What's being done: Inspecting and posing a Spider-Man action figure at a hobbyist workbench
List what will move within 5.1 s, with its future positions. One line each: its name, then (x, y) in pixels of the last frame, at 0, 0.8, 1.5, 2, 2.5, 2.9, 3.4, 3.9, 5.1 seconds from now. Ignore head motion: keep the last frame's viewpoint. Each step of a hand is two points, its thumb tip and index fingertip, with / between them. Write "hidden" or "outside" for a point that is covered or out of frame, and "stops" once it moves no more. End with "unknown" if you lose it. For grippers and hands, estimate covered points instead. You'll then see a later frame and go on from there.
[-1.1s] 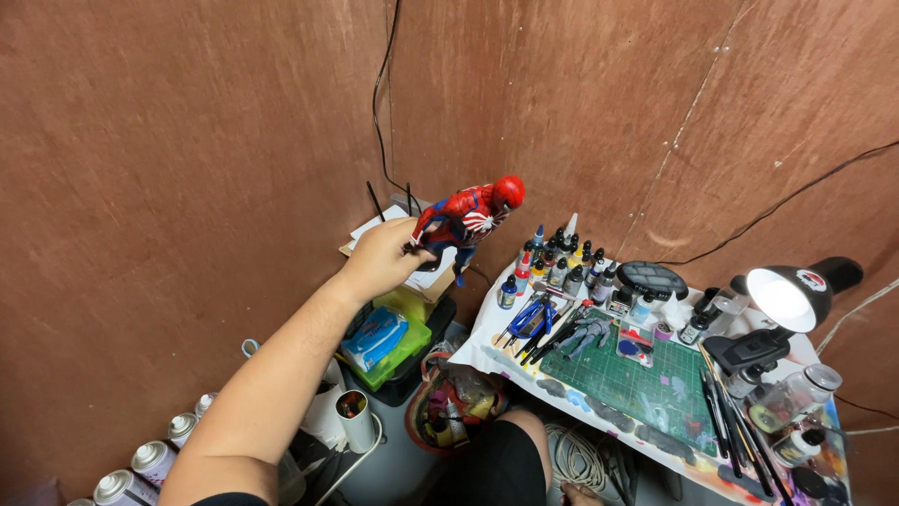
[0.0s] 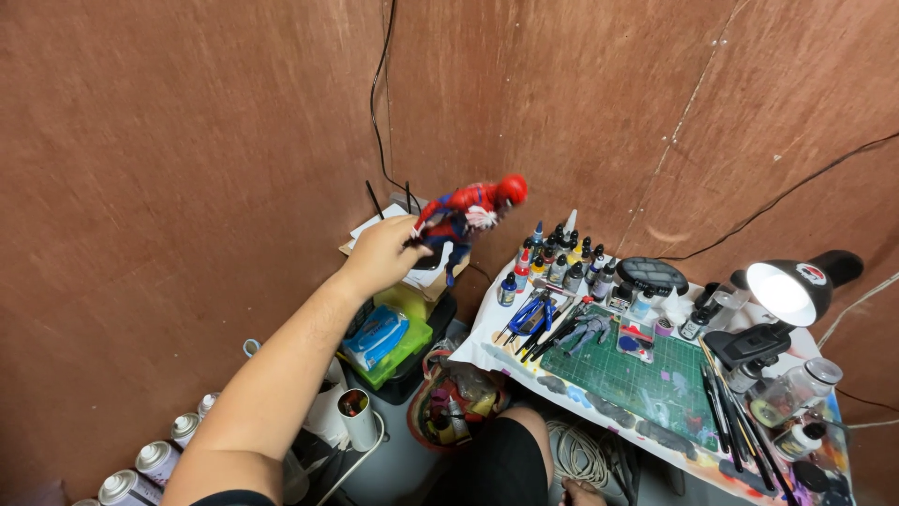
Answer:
Spider-Man action figure: (461, 225) (377, 199) (377, 198) (377, 201) (379, 202) (378, 201) (384, 206) (472, 318) (508, 365)
left hand: (427, 251)/(428, 238) (372, 241)/(376, 227) (373, 242)/(379, 229) (375, 243)/(383, 234) (376, 244)/(385, 237) (375, 245)/(384, 238) (384, 255)/(390, 248) (468, 359)/(477, 346) (496, 403)/(509, 391)

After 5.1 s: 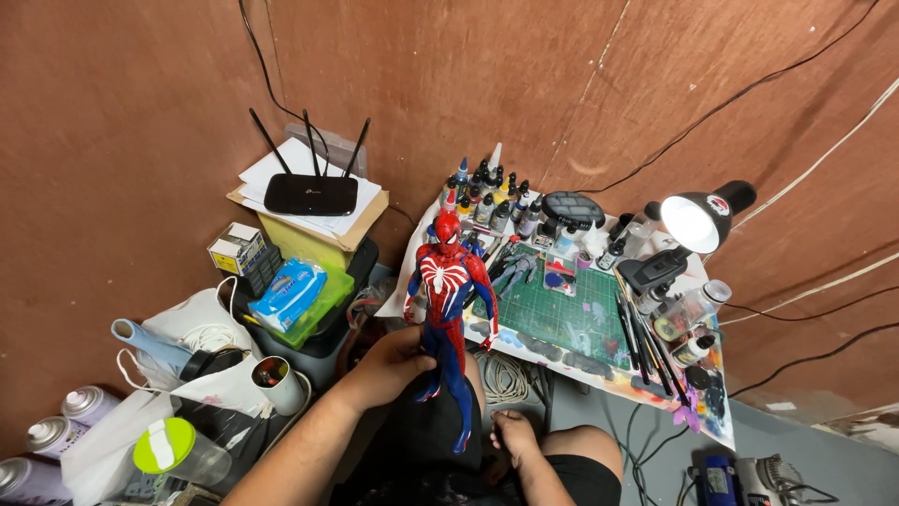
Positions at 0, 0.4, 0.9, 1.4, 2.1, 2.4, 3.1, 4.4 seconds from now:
Spider-Man action figure: (444, 320) (441, 319) (478, 274) (593, 144) (605, 145) stops
left hand: (434, 362)/(446, 346) (435, 361)/(444, 344) (476, 320)/(468, 313) (572, 184)/(564, 182) (583, 176)/(581, 167) (579, 178)/(577, 168) (585, 181)/(588, 168) (572, 182)/(581, 162)
right hand: (492, 410)/(494, 418) (491, 410)/(493, 419) (486, 409)/(489, 418) (480, 406)/(484, 412) (482, 409)/(474, 409) (481, 411)/(474, 412) (480, 412)/(471, 421) (486, 409)/(476, 410)

